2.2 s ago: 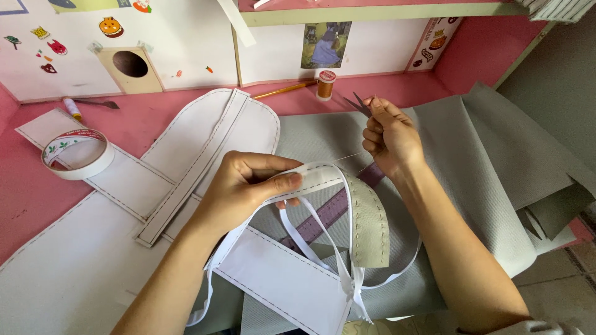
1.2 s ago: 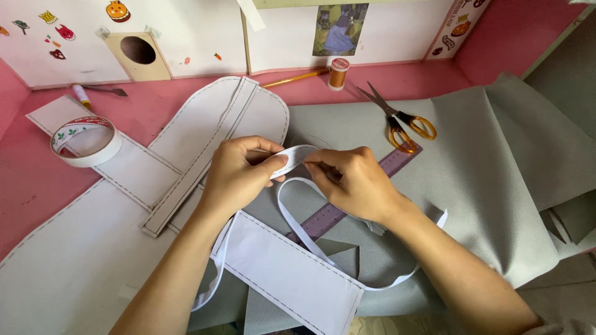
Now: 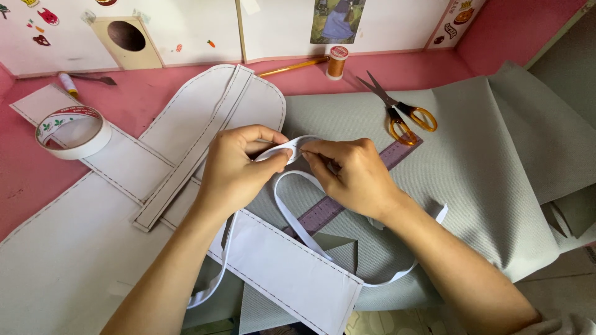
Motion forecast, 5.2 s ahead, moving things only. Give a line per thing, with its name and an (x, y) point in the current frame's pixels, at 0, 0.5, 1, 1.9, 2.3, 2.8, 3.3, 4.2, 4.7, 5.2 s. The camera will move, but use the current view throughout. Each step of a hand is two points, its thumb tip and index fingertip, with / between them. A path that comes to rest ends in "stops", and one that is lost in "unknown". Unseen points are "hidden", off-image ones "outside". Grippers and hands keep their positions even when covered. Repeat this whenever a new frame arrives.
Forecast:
grey fabric strip with white paper pattern and zipper: (292, 150) (298, 147) (298, 141) (315, 153) (314, 156) (313, 156) (310, 161) (311, 167) (318, 172) (315, 171)
sewing needle with thread: (299, 151) (302, 152) (308, 149) (320, 143) (316, 148) (314, 149) (311, 152) (317, 155) (313, 160) (308, 153)
left hand: (286, 155)/(289, 146) (290, 155)/(290, 150) (282, 138)/(287, 146) (296, 148)/(300, 161) (299, 149)/(302, 162) (299, 148)/(299, 164) (295, 154)/(303, 164) (299, 166)/(310, 162) (301, 167)/(311, 164) (297, 167)/(305, 160)
right hand: (311, 156)/(300, 153) (311, 152)/(303, 153) (311, 145)/(303, 147) (330, 131)/(319, 131) (322, 137)/(312, 143) (319, 137)/(312, 144) (314, 140)/(307, 145) (318, 139)/(317, 145) (311, 153)/(311, 158) (309, 153)/(309, 160)

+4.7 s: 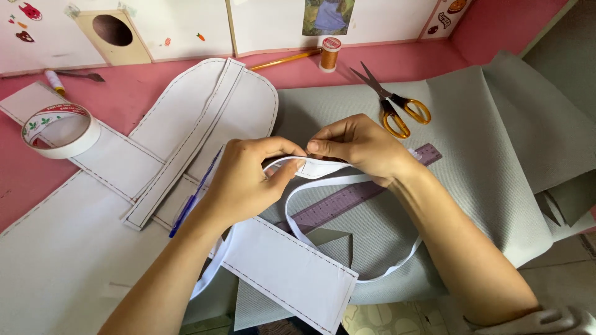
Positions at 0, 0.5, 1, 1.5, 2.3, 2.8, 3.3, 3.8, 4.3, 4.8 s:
grey fabric strip with white paper pattern and zipper: (312, 167) (309, 165) (291, 150) (291, 154) (260, 120) (275, 117) (308, 138) (303, 143) (291, 130) (291, 138)
sewing needle with thread: (307, 154) (301, 147) (294, 139) (283, 139) (365, 77) (317, 118) hidden hidden hidden (297, 144)
left hand: (295, 162)/(305, 159) (291, 162)/(298, 155) (288, 144)/(292, 137) (296, 146)/(299, 142) (249, 124)/(253, 118) (263, 124)/(265, 120) (292, 147)/(309, 147) (287, 148)/(299, 140) (278, 137)/(281, 129) (287, 141)/(289, 134)
right hand: (304, 147)/(305, 152) (303, 147)/(303, 155) (299, 141)/(299, 135) (298, 137)/(298, 140) (363, 83)/(353, 89) (317, 121)/(319, 119) (312, 132)/(302, 128) (317, 135)/(311, 142) (318, 130)/(314, 117) (306, 149)/(296, 148)

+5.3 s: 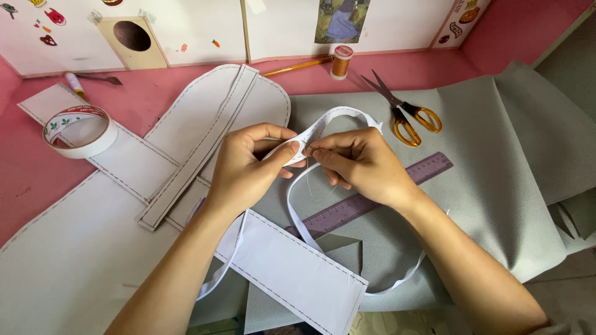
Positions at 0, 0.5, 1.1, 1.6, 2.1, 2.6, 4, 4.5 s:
grey fabric strip with white paper pattern and zipper: (302, 145) (302, 145) (306, 141) (309, 144) (316, 159) (330, 177) (333, 187) (339, 186)
sewing needle with thread: (306, 152) (305, 153) (307, 147) (302, 135) (335, 121) (368, 106) hidden (400, 77)
left hand: (297, 146)/(300, 141) (294, 151)/(298, 143) (293, 151)/(300, 148) (296, 144)/(307, 149) (306, 157)/(313, 163) (316, 177)/(320, 182) (315, 189)/(303, 209) (315, 208)/(321, 186)
right hand: (319, 157)/(303, 152) (319, 159)/(307, 160) (317, 153)/(306, 159) (314, 142)/(308, 156) (317, 142)/(324, 165) (374, 95)/(361, 114) (331, 121)/(326, 131) (399, 87)/(399, 73)

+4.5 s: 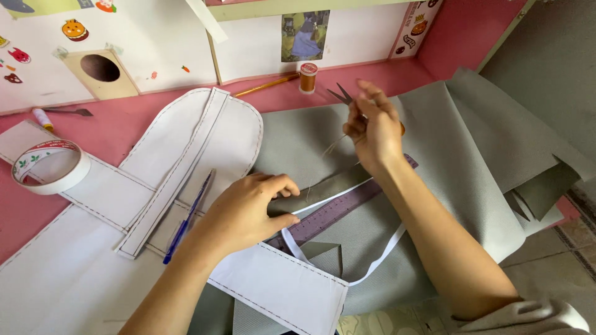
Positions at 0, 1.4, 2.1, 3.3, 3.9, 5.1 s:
grey fabric strip with white paper pattern and zipper: (312, 195) (309, 197) (277, 168) (268, 163) stops
sewing needle with thread: (359, 88) (366, 83) (298, 146) (271, 165) stops
left hand: (291, 218)/(295, 196) (283, 221)/(284, 204) (261, 171)/(261, 168) stops
right hand: (359, 98)/(357, 85) (365, 89)/(365, 92) (309, 149)/(299, 155) (283, 174)/(270, 175) (281, 173)/(269, 174) (278, 167)/(269, 174)

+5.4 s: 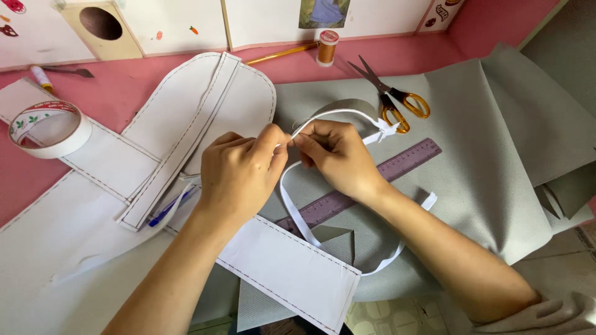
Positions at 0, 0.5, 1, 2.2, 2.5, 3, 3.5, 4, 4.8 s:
grey fabric strip with white paper pattern and zipper: (292, 136) (280, 121) (306, 139) (306, 141) (304, 140) (304, 142) (300, 151) (301, 154) (287, 156)
sewing needle with thread: (289, 139) (299, 133) (313, 127) (305, 135) (305, 133) (303, 137) (298, 144) (293, 144) (284, 144)
left hand: (269, 140)/(275, 150) (256, 125)/(258, 144) (293, 143)/(292, 153) (288, 134)/(290, 150) (286, 134)/(289, 151) (286, 133)/(289, 149) (282, 140)/(289, 147) (283, 143)/(288, 146) (280, 150)/(287, 148)
right hand: (298, 137)/(292, 148) (325, 120)/(316, 88) (320, 118)/(310, 119) (315, 124)/(305, 129) (315, 123)/(308, 126) (309, 128)/(302, 131) (301, 138)/(293, 137) (299, 145)/(301, 147) (292, 146)/(289, 147)

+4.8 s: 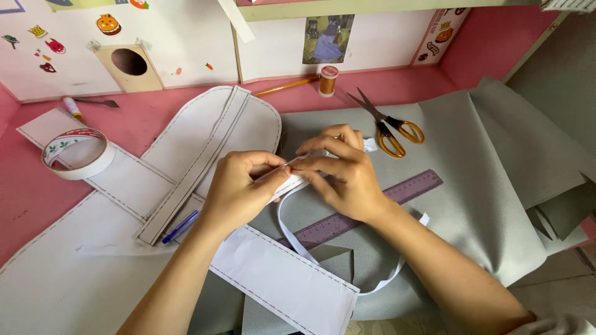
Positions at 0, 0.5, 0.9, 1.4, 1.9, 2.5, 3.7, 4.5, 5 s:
grey fabric strip with white paper pattern and zipper: (292, 179) (291, 176) (292, 168) (266, 133) (269, 138) (303, 156) (291, 162) stops
sewing needle with thread: (289, 167) (285, 162) (304, 158) (312, 142) (295, 165) (308, 151) (299, 159) stops
left hand: (285, 173)/(291, 171) (289, 169)/(294, 171) (282, 173)/(284, 172) (249, 146)/(249, 144) (259, 144)/(260, 147) (292, 160)/(304, 162) (283, 165)/(288, 156) (279, 159)/(287, 151) (279, 162)/(285, 153)
right hand: (296, 170)/(293, 170) (295, 164)/(295, 163) (310, 156)/(304, 158) (322, 140)/(312, 141) (297, 168)/(295, 162) (308, 149)/(300, 145) (307, 167)/(302, 168) (304, 165)/(296, 170) (304, 164)/(294, 167)

